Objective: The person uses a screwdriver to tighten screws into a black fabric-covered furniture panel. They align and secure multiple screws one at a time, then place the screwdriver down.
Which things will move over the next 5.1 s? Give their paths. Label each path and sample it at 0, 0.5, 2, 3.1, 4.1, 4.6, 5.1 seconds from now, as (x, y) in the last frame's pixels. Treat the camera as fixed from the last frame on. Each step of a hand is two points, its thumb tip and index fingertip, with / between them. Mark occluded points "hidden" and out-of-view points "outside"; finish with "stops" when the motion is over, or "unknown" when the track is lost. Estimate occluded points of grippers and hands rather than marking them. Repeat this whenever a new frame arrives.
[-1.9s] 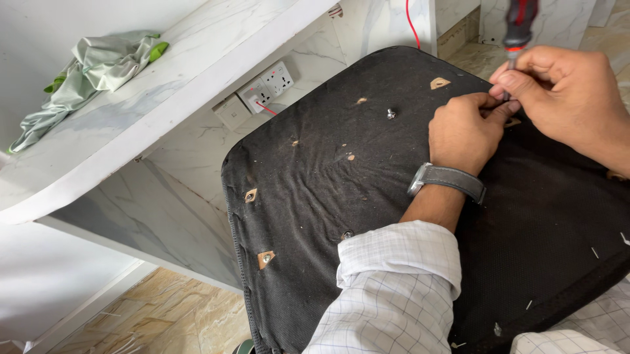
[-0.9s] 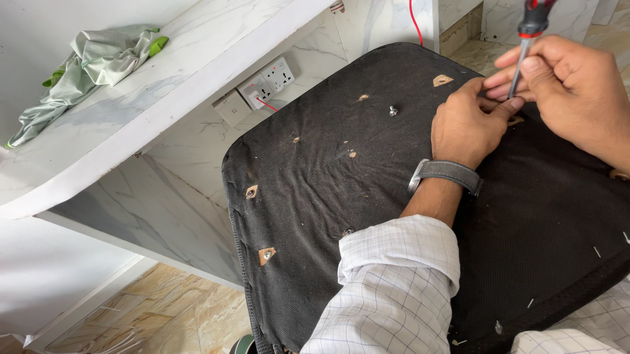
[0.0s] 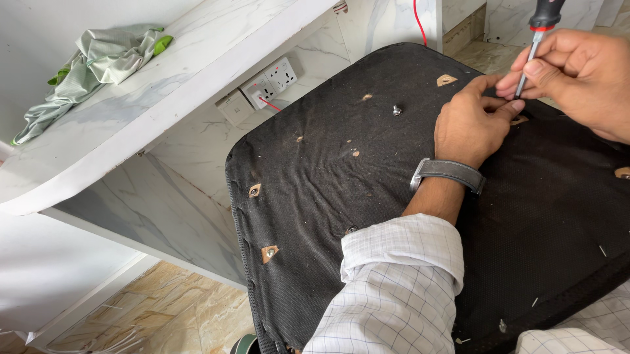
red and black screwdriver: (542, 24) (556, 14) (544, 29) (544, 24) (544, 30) (517, 33) (541, 34)
left hand: (523, 104)/(502, 85) (529, 109)/(516, 86) (533, 102)/(512, 103) (536, 102)/(517, 107) (541, 99)/(517, 104) (532, 101)/(522, 100) (535, 99)/(522, 100)
right hand: (530, 62)/(516, 65) (530, 58)/(534, 51) (535, 57)/(523, 58) (537, 55)/(526, 51) (538, 52)/(538, 52) (532, 61)/(520, 52) (525, 60)/(530, 57)

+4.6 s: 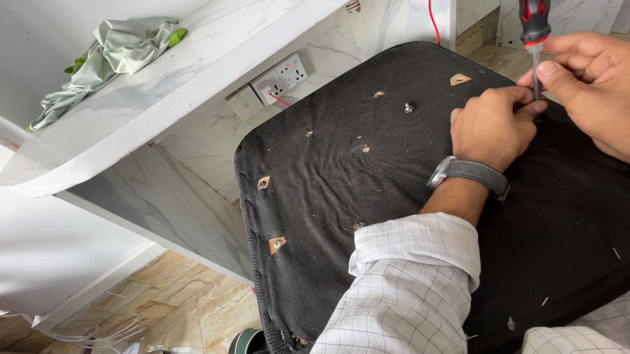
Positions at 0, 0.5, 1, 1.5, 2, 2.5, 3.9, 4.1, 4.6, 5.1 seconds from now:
red and black screwdriver: (534, 37) (558, 38) (557, 41) (570, 34) (559, 37) (554, 36) (558, 39) (560, 41) (557, 37) (552, 38)
right hand: (548, 66)/(536, 56) (541, 64)/(545, 61) (542, 61)/(550, 61) (547, 57)/(554, 57) (543, 60)/(543, 67) (553, 66)/(531, 68) (554, 57)/(537, 65) (549, 59)/(550, 61) (558, 55)/(529, 67) (552, 56)/(529, 74)

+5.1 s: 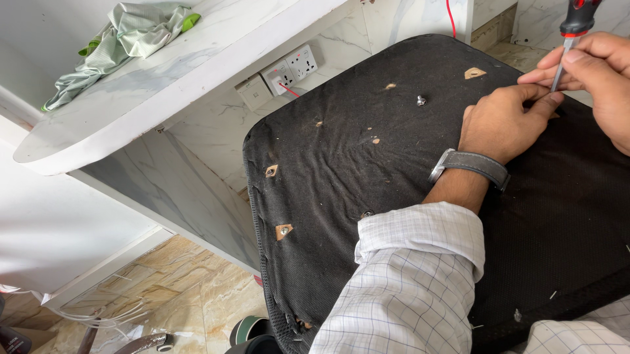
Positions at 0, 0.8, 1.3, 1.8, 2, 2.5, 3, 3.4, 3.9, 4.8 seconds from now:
red and black screwdriver: (573, 30) (588, 29) (572, 31) (569, 34) (570, 32) (566, 39) (564, 35) (560, 40) (581, 38) (572, 36)
right hand: (573, 49)/(547, 68) (583, 44)/(543, 58) (569, 50)/(544, 70) (568, 47)/(545, 73) (575, 53)/(549, 69) (557, 57)/(547, 64) (560, 62)/(543, 71) (556, 61)/(550, 68) (557, 56)/(564, 62) (566, 56)/(551, 69)

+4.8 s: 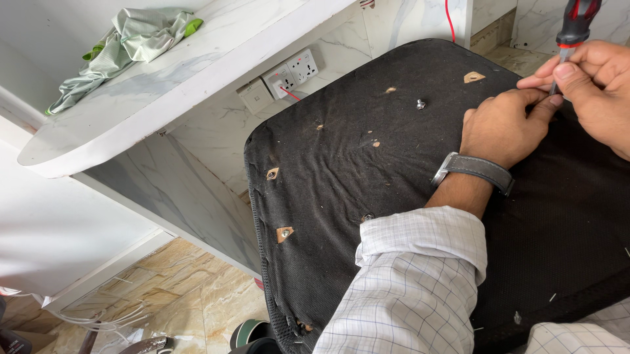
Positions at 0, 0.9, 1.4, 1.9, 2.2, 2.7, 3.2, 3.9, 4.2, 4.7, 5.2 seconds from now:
red and black screwdriver: (569, 41) (566, 45) (565, 46) (551, 47) (565, 37) (554, 45) (549, 47) (547, 53) (554, 47) stops
left hand: (562, 101)/(547, 106) (561, 102)/(548, 107) (557, 102)/(547, 107) (555, 95)/(550, 110) (557, 97)/(551, 111) (554, 95)/(543, 101) (550, 97)/(541, 104) (551, 98)/(543, 106) (554, 98)/(542, 103) (551, 97)/(545, 105) (548, 99)/(541, 98)
right hand: (563, 62)/(549, 74) (557, 62)/(545, 72) (553, 66)/(552, 72) (560, 63)/(536, 77) (558, 59)/(531, 76) (551, 67)/(537, 76) (552, 68)/(528, 80) (554, 69)/(529, 84) (550, 68)/(539, 76) (546, 71)/(541, 74) (548, 71)/(528, 79)

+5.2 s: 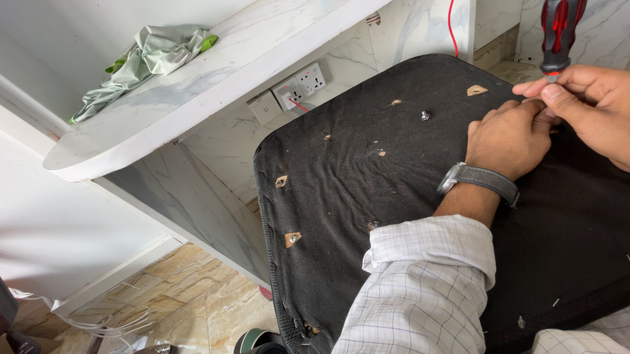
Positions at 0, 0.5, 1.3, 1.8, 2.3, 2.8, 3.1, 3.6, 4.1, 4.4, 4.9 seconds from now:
red and black screwdriver: (553, 68) (546, 68) (547, 70) (559, 74) (554, 74) (552, 74) (555, 77) (541, 73) (532, 79) (544, 76) (552, 78)
left hand: (551, 114)/(544, 113) (551, 114)/(546, 121) (547, 120)/(545, 121) (550, 123)/(541, 121) (548, 123)/(541, 118) (553, 122)/(545, 115) (549, 129)/(544, 118) (554, 122)/(543, 116) (547, 125)/(542, 120) (549, 122)/(540, 119) (545, 128)/(540, 121)
right hand: (551, 88)/(531, 95) (550, 89)/(532, 96) (548, 93)/(525, 102) (542, 92)/(547, 92) (542, 95)/(547, 96) (544, 91)/(542, 95) (543, 91)/(536, 95) (543, 94)/(530, 101) (544, 102)/(532, 106) (544, 101)/(537, 102) (541, 100)/(539, 101)

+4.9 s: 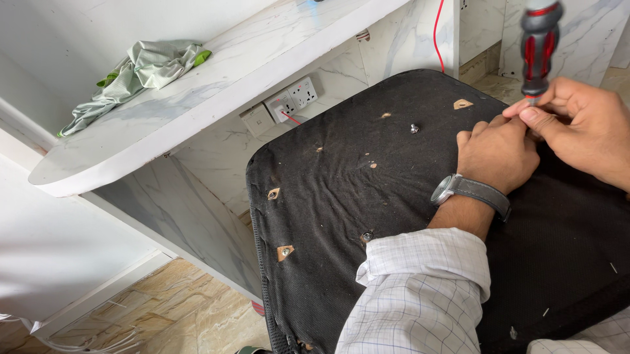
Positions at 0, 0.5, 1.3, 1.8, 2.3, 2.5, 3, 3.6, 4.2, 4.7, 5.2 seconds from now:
red and black screwdriver: (534, 88) (529, 90) (545, 89) (525, 89) (529, 86) (543, 83) (545, 75) (528, 85) (553, 75) (545, 102) (569, 113)
dark screw with shiny washer: (414, 128) (414, 128) (414, 128) (414, 128) (414, 128) (414, 128) (414, 128) hidden hidden (428, 168) (422, 165)
left hand: (529, 136)/(524, 129) (529, 137)/(524, 134) (541, 127)/(530, 128) (535, 126)/(532, 129) (523, 132)/(517, 127) (436, 109)/(435, 102) (407, 140)/(385, 122) (422, 148)/(426, 138) (415, 156)/(413, 152) (443, 169)/(442, 165) (427, 172)/(429, 160)
right hand: (524, 109)/(522, 111) (524, 112)/(522, 114) (529, 109)/(517, 109) (533, 108)/(516, 113) (529, 106)/(521, 107) (527, 102)/(539, 106) (534, 108)/(525, 111) (528, 117)/(522, 118) (531, 118)/(524, 121) (512, 134)/(503, 136) (537, 142)/(525, 147)

